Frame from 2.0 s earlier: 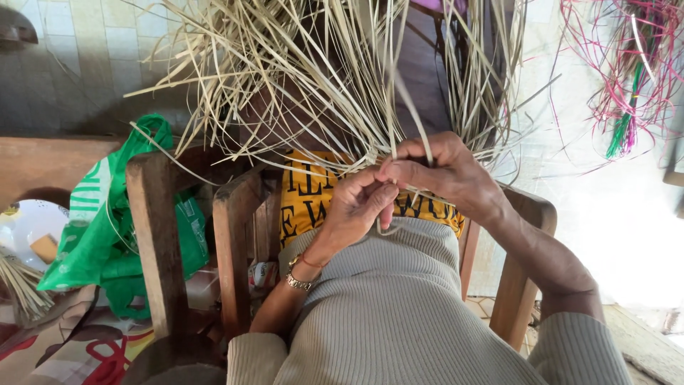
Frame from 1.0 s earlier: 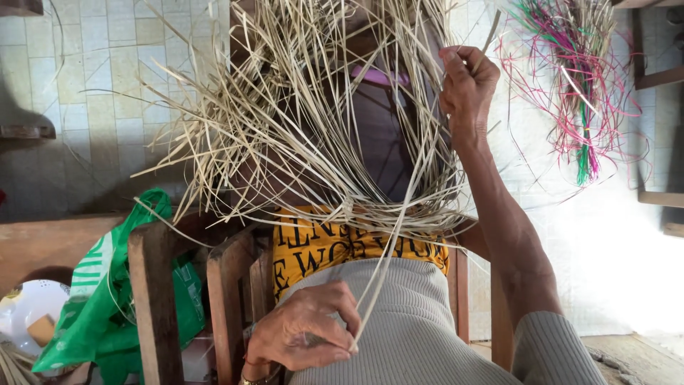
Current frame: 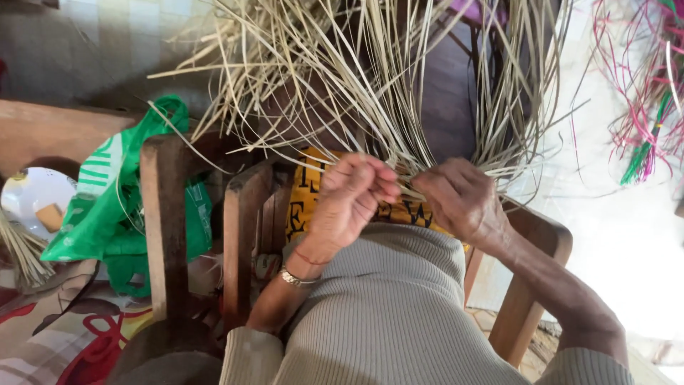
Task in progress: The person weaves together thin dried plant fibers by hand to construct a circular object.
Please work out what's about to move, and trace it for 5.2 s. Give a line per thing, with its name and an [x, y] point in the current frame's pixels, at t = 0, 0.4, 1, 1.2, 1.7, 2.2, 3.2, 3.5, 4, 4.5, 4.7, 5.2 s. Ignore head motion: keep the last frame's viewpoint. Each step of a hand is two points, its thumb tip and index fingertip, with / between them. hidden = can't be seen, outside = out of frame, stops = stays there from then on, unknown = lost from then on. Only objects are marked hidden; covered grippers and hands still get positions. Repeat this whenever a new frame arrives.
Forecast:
weaving of pale dried fibers: [385, 118] [385, 116] [379, 124] [379, 126] [379, 120] [376, 123] [377, 123] [378, 123] [380, 125] [382, 129] [383, 126] [388, 103]
single pale fiber strip: [391, 150] hidden hidden hidden [405, 138] [448, 112] [473, 116] [472, 116] [471, 115] [471, 120] [475, 122] [490, 117]
left hand: [370, 169]/[381, 165] [318, 150]/[273, 118] [372, 161]/[371, 166] [369, 162]/[369, 168] [365, 160]/[368, 169] [359, 161]/[362, 169] [369, 165]/[372, 169] [366, 164]/[367, 166] [364, 167]/[367, 170] [366, 172]/[377, 169] [366, 171]/[376, 171] [380, 154]/[383, 157]
right hand: [424, 187]/[420, 187] [410, 154]/[409, 153] [390, 158]/[391, 156] [394, 145]/[403, 153] [438, 110]/[445, 126] [521, 58]/[542, 79] [380, 146]/[371, 142] [371, 157]/[369, 150] [382, 161]/[382, 162] [384, 178]/[387, 184] [385, 182]/[389, 183] [398, 173]/[407, 172]

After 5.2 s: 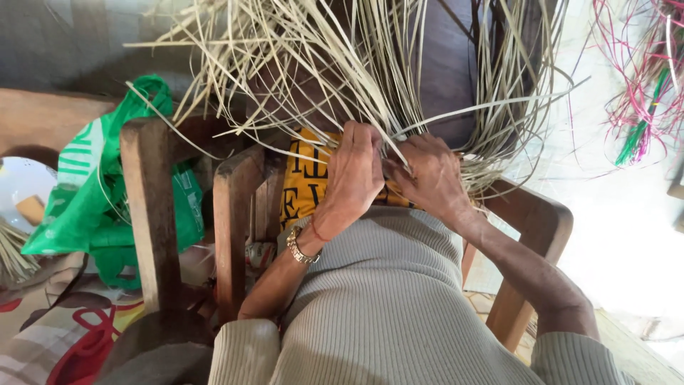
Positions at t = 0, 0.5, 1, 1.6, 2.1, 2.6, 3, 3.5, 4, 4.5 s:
weaving of pale dried fibers: [379, 91] [381, 97] [390, 102] [384, 106] [385, 97] [389, 102] [395, 101] stops
single pale fiber strip: [486, 105] [489, 107] [503, 108] [498, 104] [499, 101] [499, 107] [501, 109] [507, 96] hidden hidden
left hand: [372, 145]/[376, 148] [377, 150]/[375, 151] [386, 160]/[381, 158] [377, 158]/[377, 161] [378, 151]/[381, 152] [378, 152]/[380, 152] [384, 154]/[388, 152] [391, 154]/[393, 156] [394, 149]/[382, 155] [391, 146]/[387, 157]
right hand: [392, 164]/[401, 163] [388, 152]/[384, 156] [399, 153]/[398, 150] [391, 146]/[387, 133] [389, 162]/[387, 155] [406, 170]/[418, 167] [402, 162]/[404, 153] [423, 151]/[411, 146] [407, 141]/[416, 140] [407, 136]/[419, 135]

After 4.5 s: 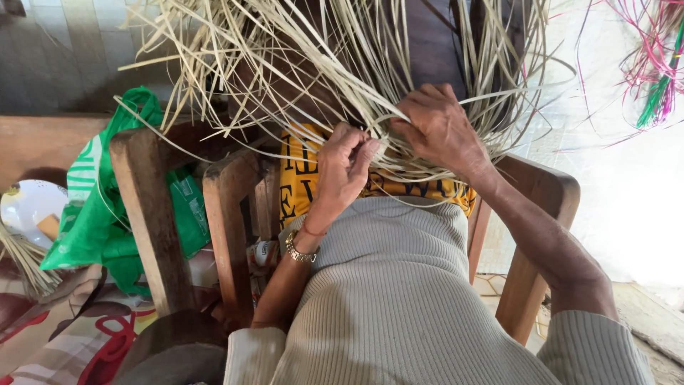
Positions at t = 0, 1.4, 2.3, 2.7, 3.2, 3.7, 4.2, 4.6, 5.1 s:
left hand: [374, 139]/[372, 150] [363, 135]/[358, 145] [362, 137]/[356, 143] [367, 136]/[363, 145] [366, 133]/[361, 134] [368, 133]/[353, 148] [375, 130]/[369, 135] [368, 134]/[376, 137] [364, 132]/[369, 136]
right hand: [392, 126]/[404, 124] [389, 111]/[399, 112] [389, 116]/[405, 123] [386, 115]/[397, 119] [370, 116]/[372, 112] [354, 121]/[375, 118] [360, 114]/[381, 118] [389, 135]/[396, 142] [385, 155]/[396, 150]

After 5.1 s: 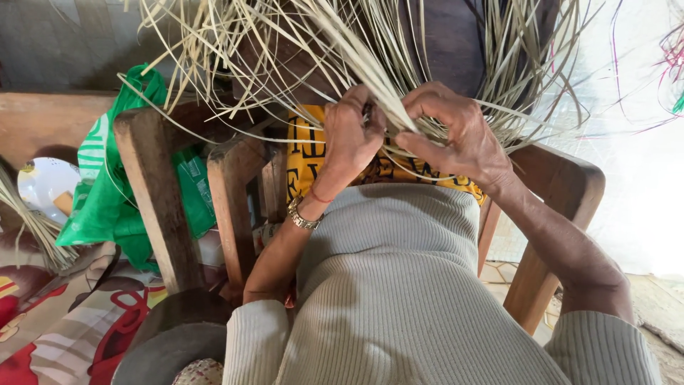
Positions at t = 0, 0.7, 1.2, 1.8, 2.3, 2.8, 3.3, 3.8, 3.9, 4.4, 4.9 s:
weaving of pale dried fibers: [379, 70] [384, 68] [388, 69] [388, 67] [372, 77] [364, 80] [368, 77] stops
left hand: [374, 112]/[379, 117] [390, 111]/[386, 113] [380, 106]/[389, 108] [389, 101]/[378, 111] outside/[239, 18] unknown
right hand: [396, 138]/[409, 133] [416, 105]/[402, 110] [418, 105]/[421, 107] [405, 136]/[396, 111] [415, 133]/[399, 114] [426, 132]/[398, 121] [394, 136]/[395, 134] [403, 144]/[412, 129] [432, 139]/[443, 125] [385, 145]/[386, 144] [380, 144]/[383, 142]

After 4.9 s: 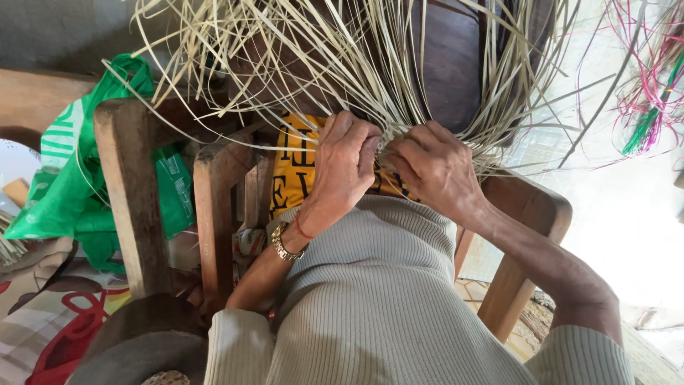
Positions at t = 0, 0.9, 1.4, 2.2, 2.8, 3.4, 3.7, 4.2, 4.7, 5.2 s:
weaving of pale dried fibers: [385, 86] [382, 81] [379, 64] [375, 64] [379, 74] [365, 72] [361, 68] [370, 62] [363, 69] [355, 69]
left hand: [376, 135]/[377, 141] [373, 130]/[375, 128] [377, 109]/[378, 115] [378, 105]/[369, 118] [354, 52]/[361, 54] [375, 192]/[353, 156] [389, 149]/[334, 84] [353, 65]/[359, 70] unknown
right hand: [391, 154]/[394, 153] [385, 153]/[383, 146] [382, 140]/[385, 143] unknown

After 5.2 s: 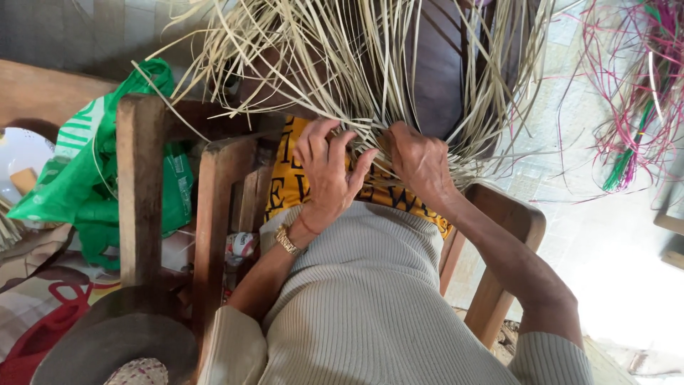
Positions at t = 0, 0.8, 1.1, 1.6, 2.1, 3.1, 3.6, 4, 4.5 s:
weaving of pale dried fibers: [363, 83] [370, 85] [367, 83] [363, 82] [354, 83] [368, 87] [361, 96] [369, 101] [369, 101]
single pale fiber strip: hidden hidden hidden hidden hidden hidden [431, 115] [442, 125] [436, 133]
left hand: [377, 150]/[354, 137] [380, 126]/[375, 129] [387, 132]/[379, 127] [386, 131]/[380, 131] [386, 132]/[375, 139] [390, 134]/[369, 151] [375, 150]/[349, 122] [407, 179]/[434, 198] [421, 199]/[427, 212]
right hand: [390, 138]/[393, 139] [401, 133]/[398, 123] [386, 113]/[391, 116] [386, 110]/[386, 109] [359, 136]/[369, 89] [416, 21]/[436, 36] [432, 81]/[434, 82] [421, 170]/[422, 165] [441, 178]/[424, 174]

